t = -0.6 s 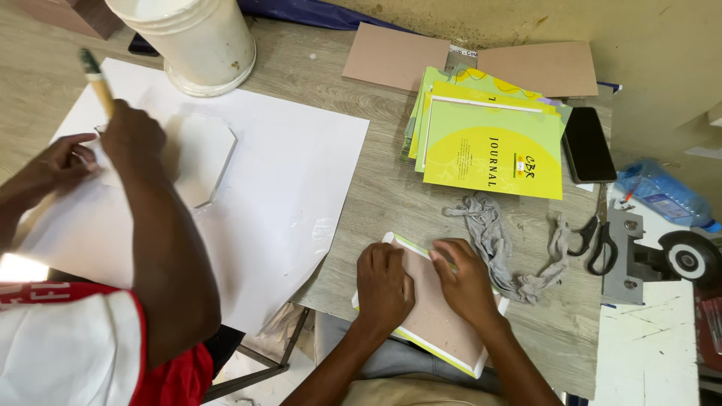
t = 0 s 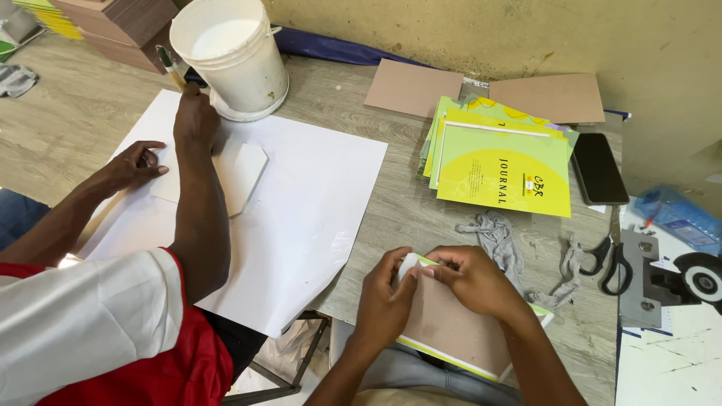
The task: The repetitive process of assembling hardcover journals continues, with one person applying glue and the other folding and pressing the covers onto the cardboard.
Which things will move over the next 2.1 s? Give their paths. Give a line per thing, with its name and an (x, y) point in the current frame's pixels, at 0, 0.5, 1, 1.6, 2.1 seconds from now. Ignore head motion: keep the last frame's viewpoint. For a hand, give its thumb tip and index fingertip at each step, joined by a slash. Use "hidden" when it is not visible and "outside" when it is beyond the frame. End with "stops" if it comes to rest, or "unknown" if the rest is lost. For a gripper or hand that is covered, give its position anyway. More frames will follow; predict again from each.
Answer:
cardboard journal cover with yellow-green wrapped edges: (457, 323) (491, 353) (499, 352) (447, 299) (415, 332)
left hand: (414, 268)/(413, 252) (445, 288)/(448, 286) (454, 293)/(447, 308) (392, 285)/(411, 284) (448, 310)/(445, 311)
right hand: (423, 266)/(423, 278) (452, 294)/(445, 298) (459, 305)/(453, 315) (527, 274)/(512, 265) (472, 308)/(467, 297)

